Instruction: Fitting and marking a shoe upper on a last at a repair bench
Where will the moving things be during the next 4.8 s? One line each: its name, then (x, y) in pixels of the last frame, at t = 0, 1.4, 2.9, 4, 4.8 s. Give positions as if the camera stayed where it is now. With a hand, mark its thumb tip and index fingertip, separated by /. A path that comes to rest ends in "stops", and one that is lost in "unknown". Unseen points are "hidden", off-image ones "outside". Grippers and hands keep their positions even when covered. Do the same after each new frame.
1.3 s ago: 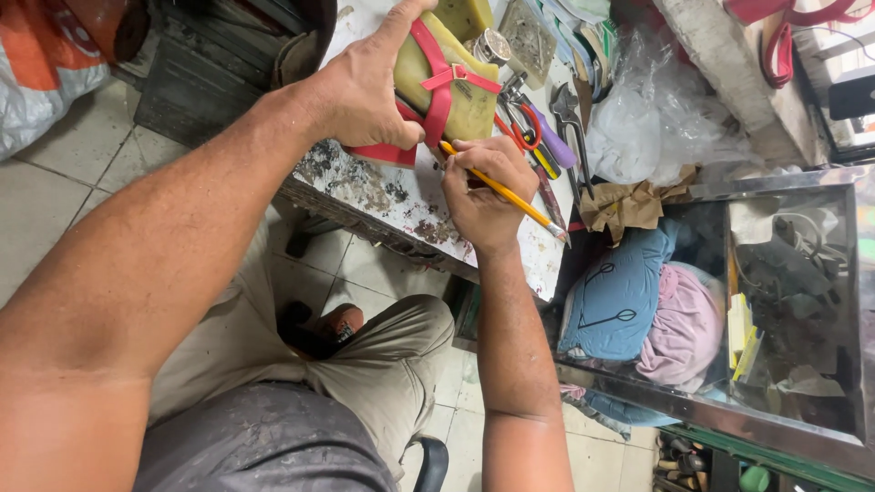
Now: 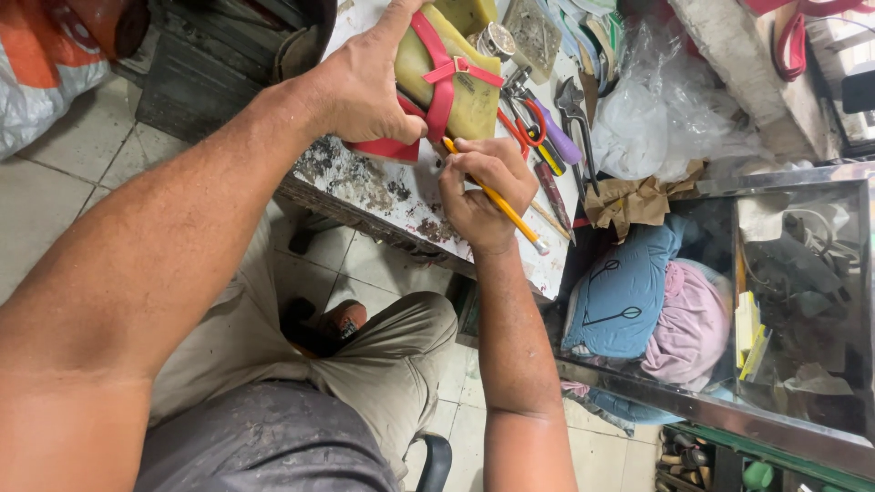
yellow pencil: (496, 197) (488, 180) (583, 173) (513, 215) (515, 229)
yellow-green shoe last with red heeled sole: (440, 85) (441, 89) (451, 122) (459, 184) (451, 173)
red strap upper with buckle: (444, 74) (446, 76) (445, 101) (456, 185) (478, 200)
left hand: (416, 130)/outside (413, 135)/outside (405, 155)/(440, 11) (426, 220)/(466, 115) (457, 194)/(517, 146)
right hand: (454, 156)/(457, 163) (432, 140)/(437, 145) (528, 213)/(533, 194) (484, 272)/(499, 263) (419, 326)/(436, 301)

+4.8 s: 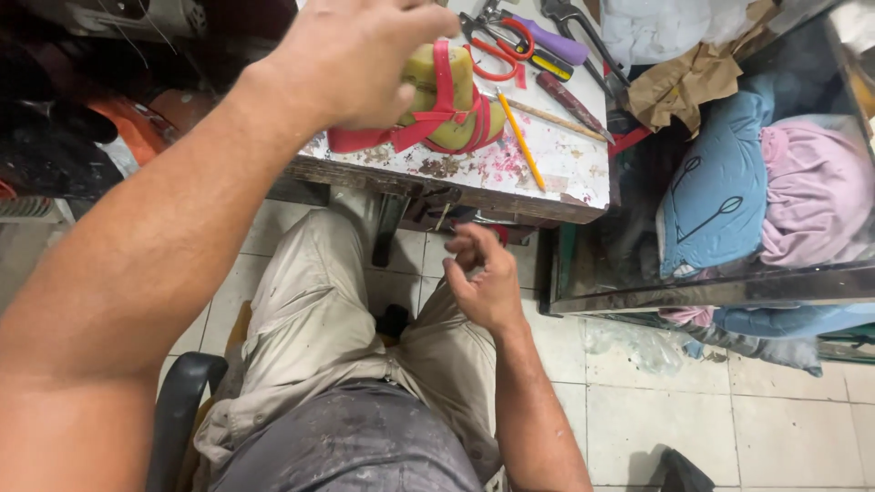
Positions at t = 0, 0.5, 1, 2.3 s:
yellow-green shoe last with red heeled sole: (431, 98) (431, 98) (431, 98) (371, 53)
red strap upper with buckle: (442, 104) (535, 28) (439, 26) outside
left hand: (412, 102)/(451, 31) (497, 2)/(469, 30) (364, 28)/(360, 26) (351, 99)/(316, 45)
right hand: (450, 261)/(457, 231) (449, 305)/(446, 299) (451, 321)/(444, 310) (517, 149)/(519, 146)

